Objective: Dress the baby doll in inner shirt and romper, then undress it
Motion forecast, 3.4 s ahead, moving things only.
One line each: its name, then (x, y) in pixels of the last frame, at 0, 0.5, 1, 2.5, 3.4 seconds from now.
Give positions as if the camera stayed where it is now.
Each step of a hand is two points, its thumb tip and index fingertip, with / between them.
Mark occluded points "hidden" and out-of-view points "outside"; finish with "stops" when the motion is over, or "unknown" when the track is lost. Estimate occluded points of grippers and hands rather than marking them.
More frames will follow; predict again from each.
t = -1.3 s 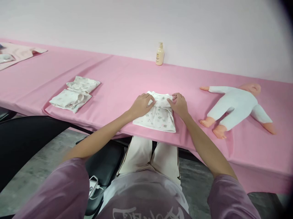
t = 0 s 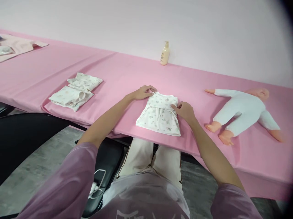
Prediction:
white patterned baby shirt: (160, 114) (160, 115) (161, 114) (153, 108) (153, 109)
right hand: (171, 105)/(178, 110) (171, 106)/(177, 110) (169, 99)/(175, 101) (151, 123)/(145, 117) (156, 128)/(144, 121)

